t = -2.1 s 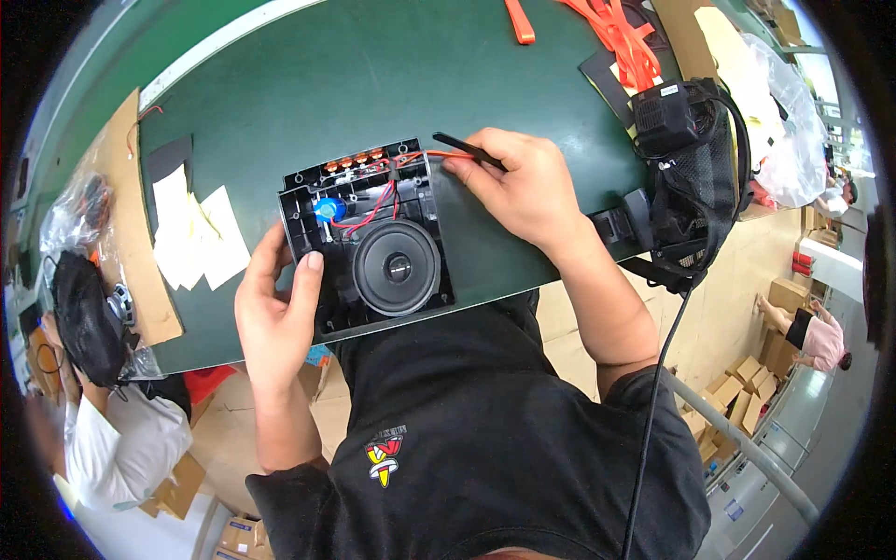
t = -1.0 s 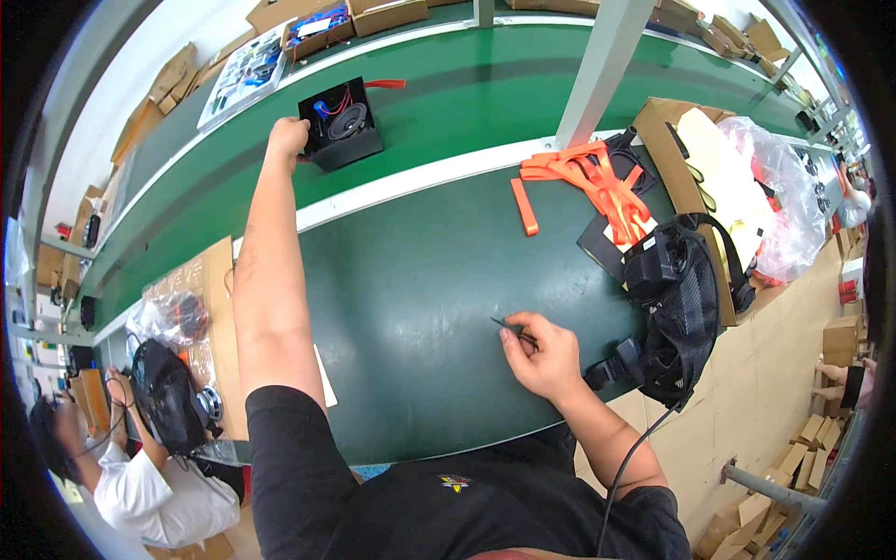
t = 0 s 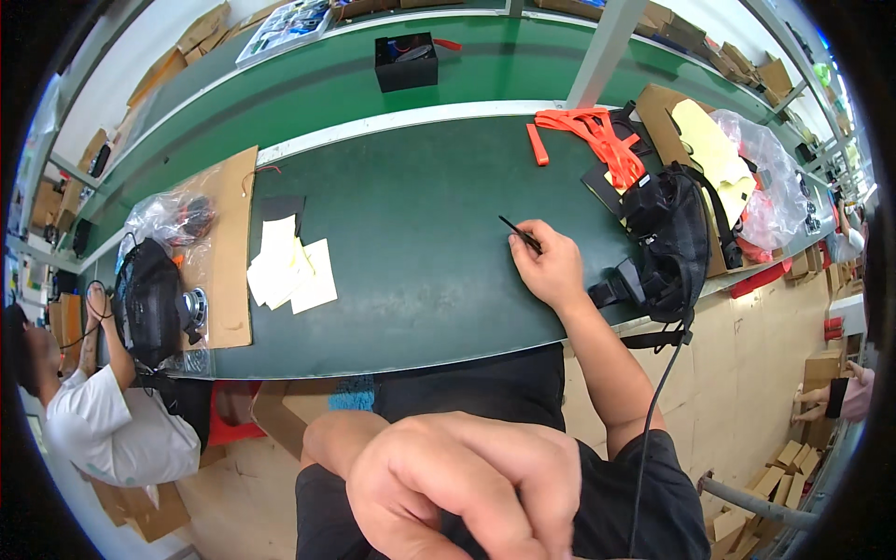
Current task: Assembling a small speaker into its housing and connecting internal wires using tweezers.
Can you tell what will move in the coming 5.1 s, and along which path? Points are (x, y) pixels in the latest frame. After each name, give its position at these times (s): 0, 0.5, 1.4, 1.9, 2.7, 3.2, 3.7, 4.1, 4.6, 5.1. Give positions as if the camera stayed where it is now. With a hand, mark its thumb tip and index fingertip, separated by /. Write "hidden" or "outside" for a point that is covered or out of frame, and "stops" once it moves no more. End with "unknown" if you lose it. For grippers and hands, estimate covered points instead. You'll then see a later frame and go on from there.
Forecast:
black tweezers: (521, 234) (520, 233) (520, 235) (510, 238) (471, 163) (436, 153) (430, 155) (441, 150) (448, 147) (450, 145)
left hand: outside (394, 251)/(437, 246) (386, 280)/(446, 271) (542, 454)/(557, 421) (427, 145)/(421, 145) (416, 146)/(420, 154) (420, 157)/(419, 156) (436, 153)/(434, 162) stops
right hand: (515, 237)/(522, 232) (514, 235)/(521, 230) (515, 242)/(520, 237) (510, 245)/(514, 238) (456, 161)/(459, 161) (430, 154)/(427, 155) (433, 157)/(433, 153) (439, 159)/(443, 160) (451, 150)/(442, 157) (450, 149)/(440, 156)

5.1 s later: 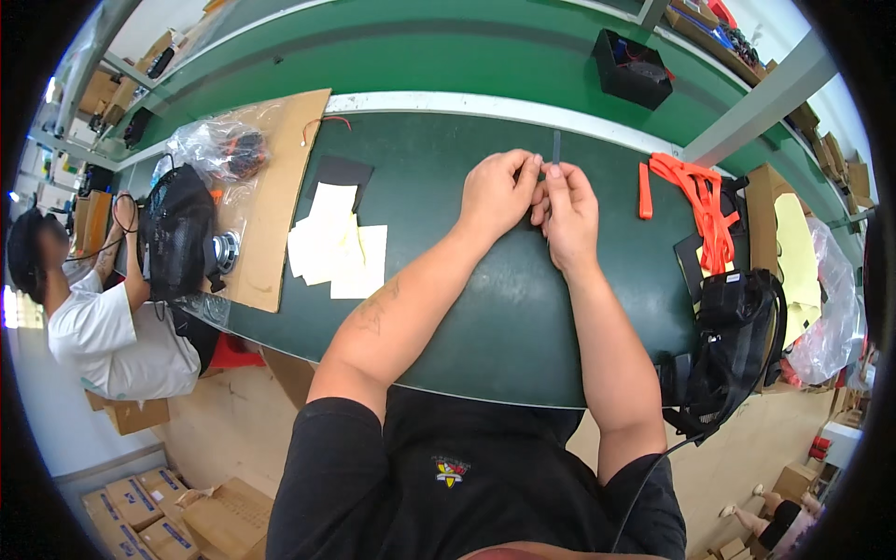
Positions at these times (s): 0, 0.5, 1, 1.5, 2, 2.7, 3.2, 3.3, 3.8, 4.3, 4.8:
black tweezers: (556, 162) (553, 163) (524, 168) (533, 162) (525, 158) (554, 167) (552, 166) (549, 165) (530, 166) stops
left hand: (536, 161)/(531, 167) (533, 161)/(529, 167) (508, 164)/(506, 160) (506, 152)/(506, 157) (497, 151)/(499, 156) (536, 163)/(531, 168) (535, 163)/(531, 171) (533, 162)/(529, 170) (508, 157)/(509, 160) stops
right hand: (555, 167)/(541, 169) (544, 170)/(537, 172) (522, 168)/(526, 165) (528, 162)/(524, 167) (519, 161)/(516, 165) (547, 170)/(540, 172) (545, 170)/(538, 172) (543, 170)/(537, 172) (525, 165)/(522, 165) stops

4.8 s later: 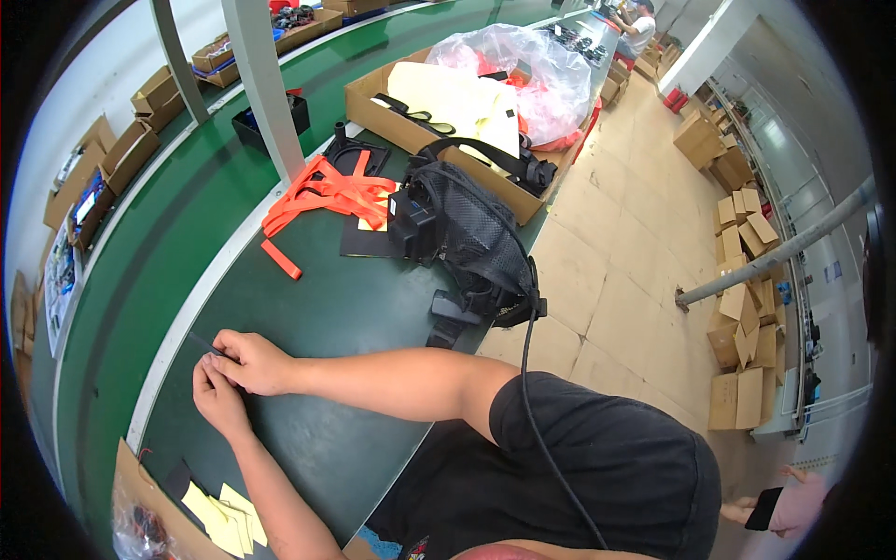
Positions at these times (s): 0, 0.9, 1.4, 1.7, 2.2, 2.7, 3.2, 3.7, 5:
black tweezers: (214, 351) (214, 350) (220, 343) (209, 370) (225, 340) (224, 334) (223, 336) (221, 358) (214, 350)

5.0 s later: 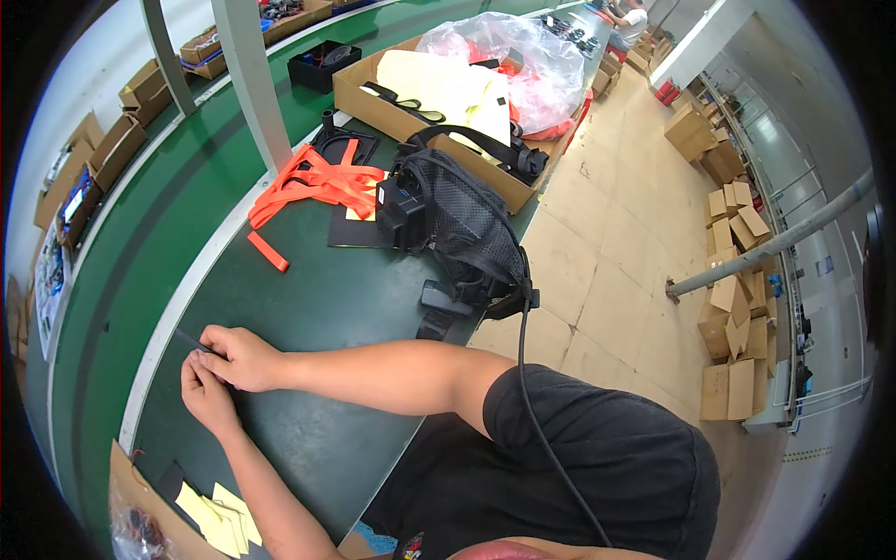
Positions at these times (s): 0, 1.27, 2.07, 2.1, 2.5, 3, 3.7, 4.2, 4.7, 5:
black tweezers: (202, 347) (202, 348) (200, 347) (200, 348) (202, 345) (203, 346) (202, 347) (200, 349) (203, 348) (198, 365)

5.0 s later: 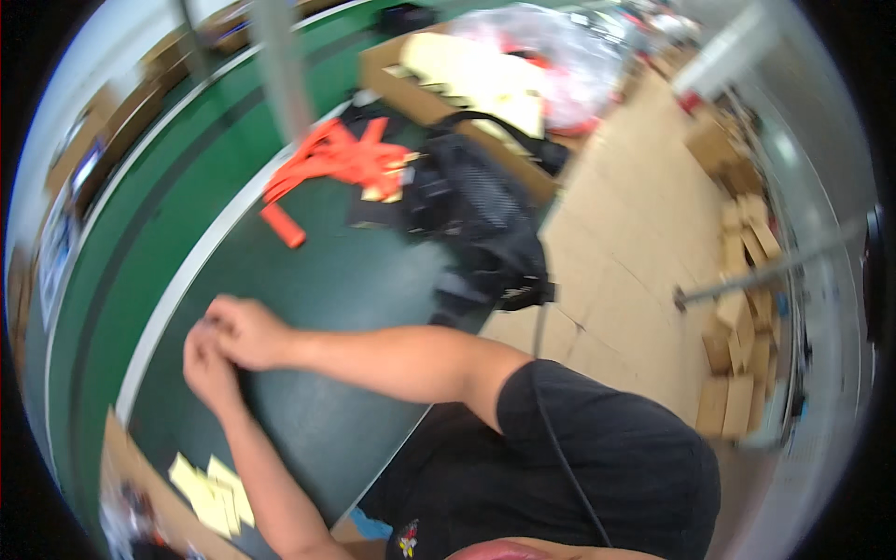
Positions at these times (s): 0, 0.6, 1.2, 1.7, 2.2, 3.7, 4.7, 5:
black tweezers: (213, 321) (231, 288) (232, 285) (229, 288) (217, 313) (215, 304) (219, 302) (222, 298)
left hand: (208, 324)/(211, 316) (223, 301)/(231, 302) (223, 297)/(235, 305) (222, 302)/(234, 310) (216, 319)/(216, 313) (205, 311)/(214, 307) (208, 308)/(217, 307) (220, 318)/(220, 309)
right hand: (210, 328)/(216, 320) (230, 301)/(232, 303) (229, 296)/(232, 297) (229, 299)/(232, 301) (218, 321)/(221, 313) (214, 315)/(222, 312) (217, 312)/(225, 309) (220, 320)/(224, 308)

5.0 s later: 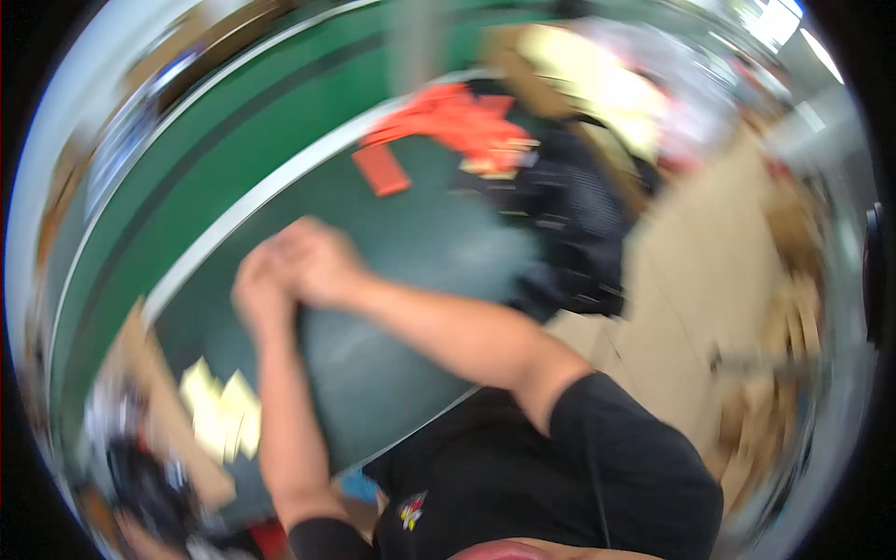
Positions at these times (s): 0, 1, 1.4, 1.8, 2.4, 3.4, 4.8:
black tweezers: (288, 230) (303, 219) (305, 219) (304, 219) (305, 218) (304, 218) (287, 240)
left hand: (278, 249)/(280, 240) (289, 227)/(299, 235) (289, 228)/(299, 238) (289, 229)/(298, 238) (290, 228)/(299, 237) (290, 228)/(296, 235) (270, 243)/(278, 240)
right hand: (279, 251)/(286, 240) (297, 228)/(299, 230) (299, 227)/(300, 231) (298, 229)/(300, 231) (299, 229)/(300, 231) (299, 228)/(300, 230) (280, 245)/(283, 243)

